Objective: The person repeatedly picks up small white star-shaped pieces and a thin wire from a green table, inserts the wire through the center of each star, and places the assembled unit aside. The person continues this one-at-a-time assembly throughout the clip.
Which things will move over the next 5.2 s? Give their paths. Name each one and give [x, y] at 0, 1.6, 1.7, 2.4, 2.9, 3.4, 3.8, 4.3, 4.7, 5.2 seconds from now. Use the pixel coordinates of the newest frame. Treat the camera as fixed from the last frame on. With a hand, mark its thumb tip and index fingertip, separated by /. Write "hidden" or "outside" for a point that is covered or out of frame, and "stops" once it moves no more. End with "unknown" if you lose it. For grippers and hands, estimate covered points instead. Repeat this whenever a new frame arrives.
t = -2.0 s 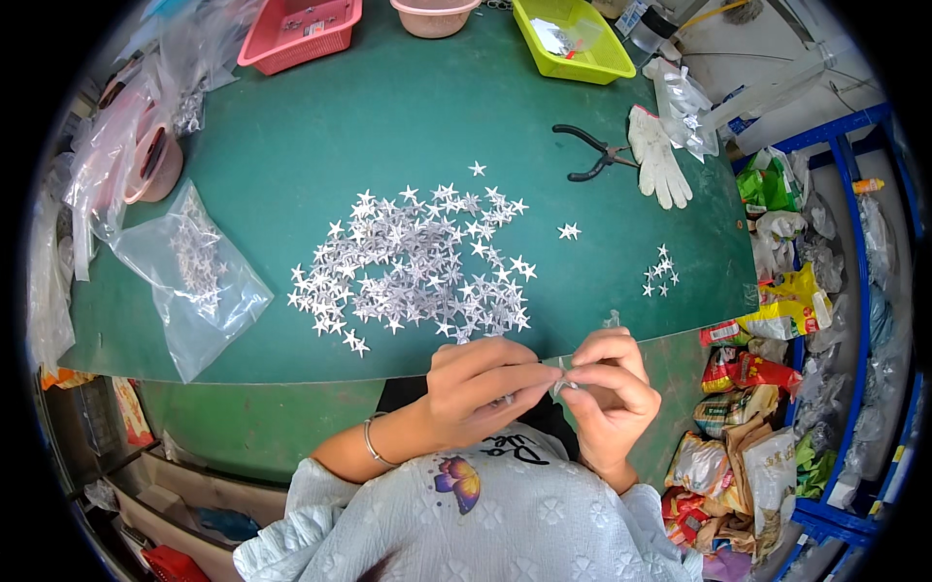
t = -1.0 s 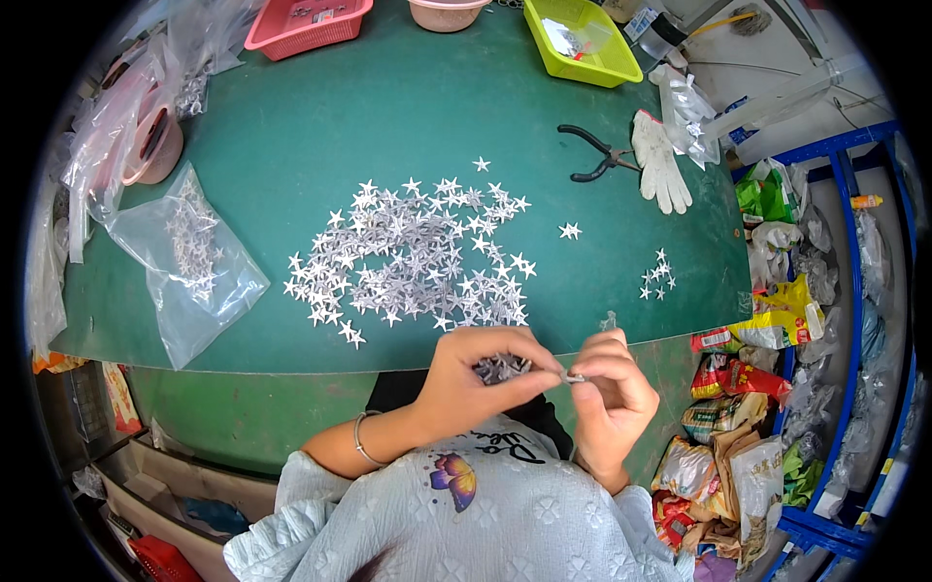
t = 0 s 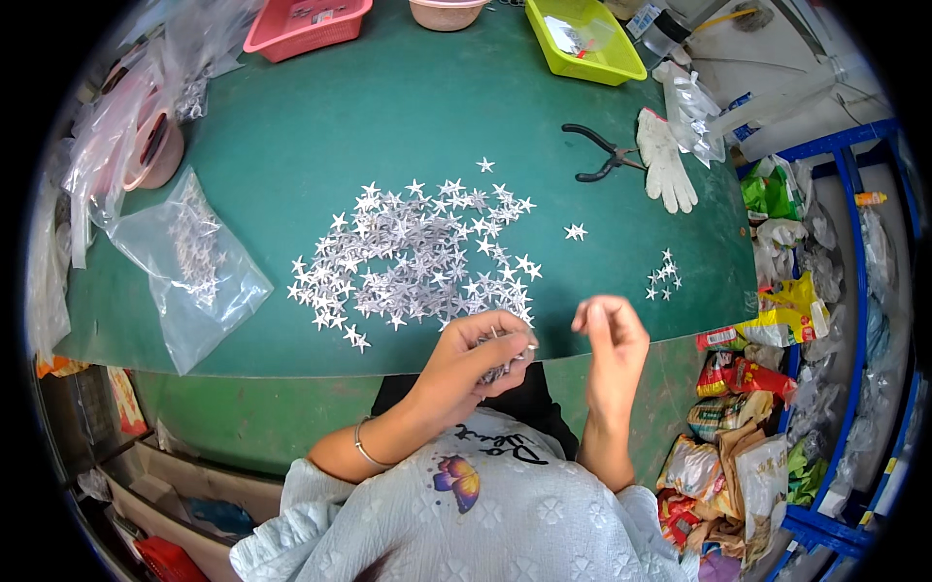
bunch of small white stars: [498, 358] [479, 322] [477, 322] [481, 312] [491, 315] [480, 327] [481, 330] [480, 321] [475, 326] [470, 329]
white double star piece: [575, 231] [575, 231] [573, 245] [548, 298] [528, 313] [525, 322] [532, 323] [655, 267] [695, 229] [697, 245]
left hand: [521, 337]/[530, 347] [511, 309]/[515, 312] [510, 307]/[513, 309] [515, 298]/[520, 297] [525, 307]/[526, 302] [520, 323]/[522, 314] [519, 325]/[523, 317] [514, 318]/[515, 314] [506, 318]/[506, 316] [501, 318]/[504, 318]
right hand: [590, 306]/[582, 307] [577, 267]/[586, 249] [572, 257]/[584, 242] [545, 309]/[556, 292] [535, 313]/[542, 296] [541, 319]/[538, 305] [535, 325]/[534, 306] [641, 272]/[641, 262] [690, 230]/[689, 231] [704, 241]/[709, 234]

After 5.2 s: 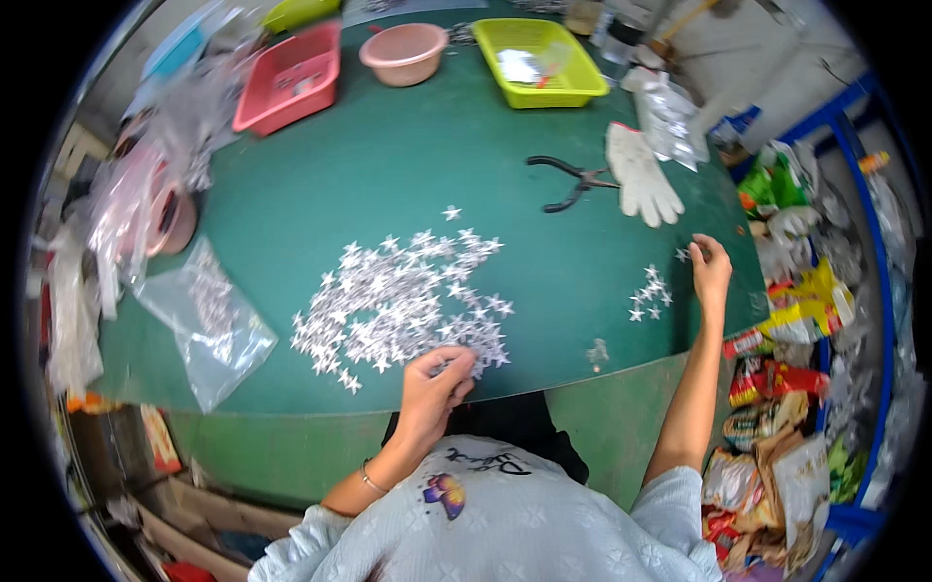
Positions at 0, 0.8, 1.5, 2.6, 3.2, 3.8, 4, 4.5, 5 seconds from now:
bunch of small white stars: [441, 370] [434, 407] [427, 392] [435, 404] [430, 401] [435, 408] [423, 387] [412, 411] [417, 424]
small white star: hidden [505, 313] [471, 377] [472, 394] hidden hidden hidden hidden hidden
small white star: hidden hidden hidden [479, 305] [479, 305] [499, 314] [460, 362] [447, 390] [445, 405]
left hand: [468, 357]/[474, 356] [446, 380]/[458, 375] [461, 391]/[464, 368] [474, 406]/[468, 390] [450, 388]/[454, 387] [445, 381]/[454, 387] [448, 381]/[455, 369] [444, 396]/[443, 386] [448, 407]/[444, 398]
right hand: [692, 246]/[696, 238] [518, 317]/[518, 304] [486, 376]/[483, 370] [484, 379]/[477, 389] [507, 323]/[506, 316] [516, 312]/[514, 315] [487, 355]/[479, 359] [476, 389]/[471, 384] [475, 401]/[471, 393]

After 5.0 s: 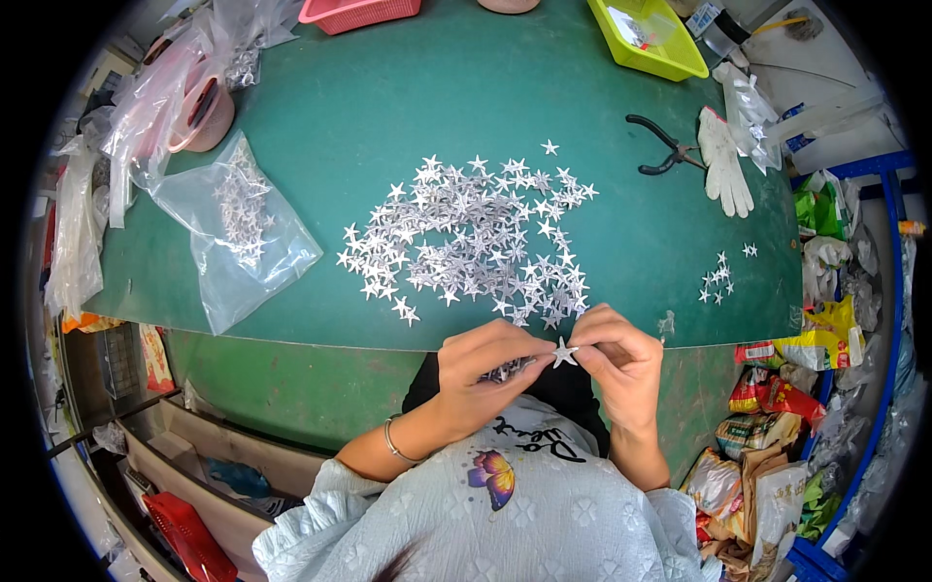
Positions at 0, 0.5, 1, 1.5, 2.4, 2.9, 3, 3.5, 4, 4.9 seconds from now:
bunch of small white stars: [504, 371] [511, 348] [507, 352] [508, 350] [502, 346] [507, 357] [507, 355] [501, 340] [499, 335] [504, 358]
small white star: hidden hidden hidden [573, 271] [555, 337] [553, 351] [553, 349] hidden hidden hidden
small white star: hidden hidden hidden hidden hidden hidden hidden [568, 273] [568, 314] [558, 346]
left hand: [542, 356]/[545, 344] [547, 360]/[548, 341] [523, 326]/[533, 328] [518, 320]/[527, 325] [541, 352]/[548, 325] [546, 360]/[549, 337] [545, 358]/[547, 340] [499, 303]/[513, 321] [523, 328]/[534, 314] [544, 365]/[551, 332]
right hand: [573, 354]/[574, 343] [571, 339]/[572, 334] [579, 306]/[581, 299] [582, 270]/[582, 267] [568, 339]/[572, 333] [559, 345]/[561, 340] [556, 344]/[558, 345] [575, 279]/[582, 268] [577, 323]/[580, 316] [566, 350]/[574, 340]

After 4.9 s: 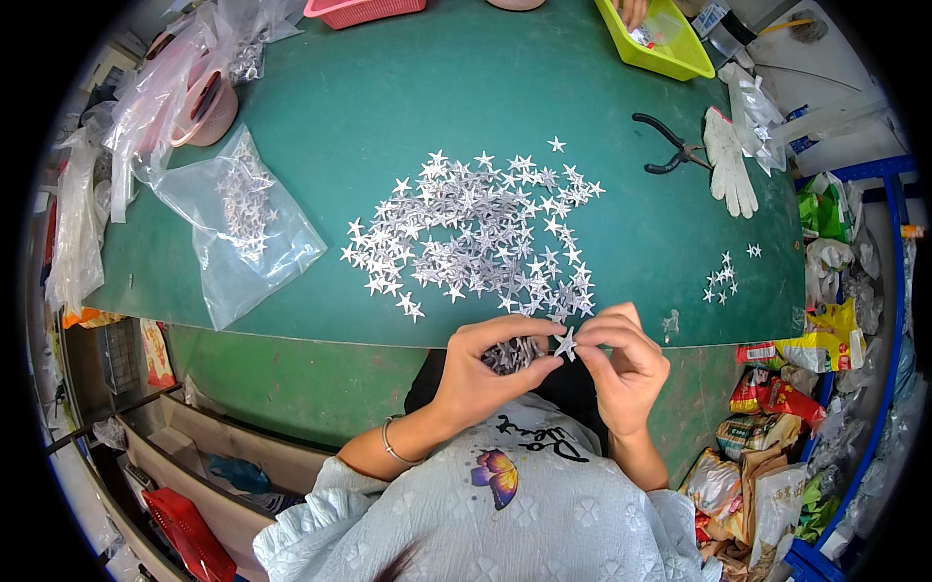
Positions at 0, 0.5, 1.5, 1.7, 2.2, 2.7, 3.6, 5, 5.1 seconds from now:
bunch of small white stars: [510, 355] [509, 352] [495, 334] [505, 335] [518, 343] [513, 344] [520, 342] [519, 368] [519, 368]
small white star: [565, 343] [566, 349] [620, 295] [701, 274] [707, 264] stops
small white star: hidden hidden hidden hidden hidden [585, 280] [580, 334] [571, 358] [570, 358]
left hand: [550, 363]/[558, 330] [553, 356]/[549, 353] [533, 334]/[532, 333] [541, 336]/[539, 334] [554, 345]/[549, 350] [545, 338]/[550, 340] [554, 346]/[563, 331] [562, 379]/[569, 345] [563, 379]/[569, 347]
right hand: [572, 348]/[581, 338] [573, 345]/[575, 346] [631, 294]/[630, 293] [708, 275]/[706, 274] [617, 269]/[621, 252] [596, 288]/[597, 270] [583, 342]/[590, 332] [571, 366]/[582, 340] [571, 366]/[579, 339]

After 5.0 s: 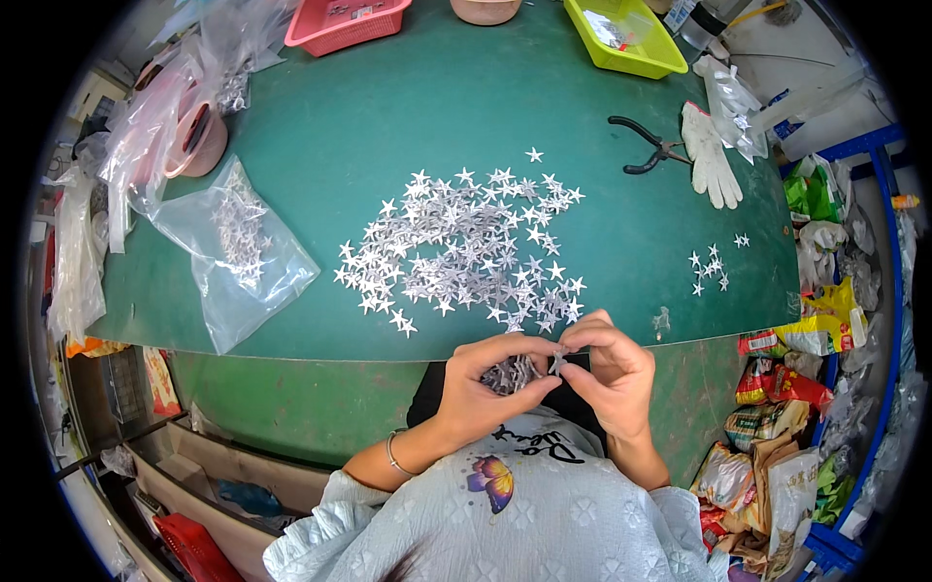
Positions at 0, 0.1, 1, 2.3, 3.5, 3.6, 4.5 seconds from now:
bunch of small white stars: [508, 374] [507, 375] [503, 374] [465, 389] hidden hidden [468, 386]
small white star: [558, 361] [557, 361] [563, 367] [595, 387] [597, 398] [595, 399] [593, 388]
left hand: [551, 382]/[554, 348] [552, 382]/[554, 350] [552, 385]/[557, 357] [574, 397]/[583, 378] unknown
right hand: [559, 369]/[567, 343] [559, 369]/[564, 341] [564, 372]/[576, 353] [587, 396]/[602, 373] [597, 404]/[605, 396] [597, 404]/[605, 396] [590, 393]/[602, 387]

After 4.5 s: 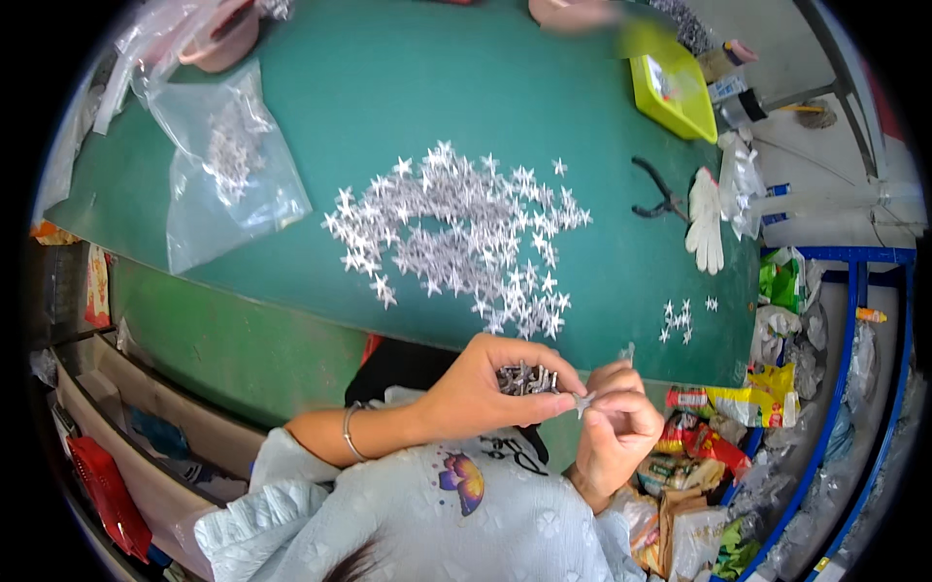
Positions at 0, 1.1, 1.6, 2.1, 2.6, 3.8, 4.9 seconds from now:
bunch of small white stars: [527, 380] [311, 306] [206, 199] [230, 157] [248, 145] stops
small white star: hidden hidden hidden [562, 299] [569, 307] [556, 366] [547, 372]
left hand: [562, 400]/[570, 392] [318, 263]/[322, 249] [226, 181]/[211, 169] [229, 166]/[221, 130] [399, 300]/[406, 283] [547, 377]/[563, 347] [546, 367]/[553, 348]
right hand: [577, 407]/[591, 403] [531, 340]/[529, 327] [542, 347]/[541, 334] [565, 322]/[572, 301] [569, 317]/[577, 314] [555, 371]/[568, 363] [548, 376]/[549, 363]

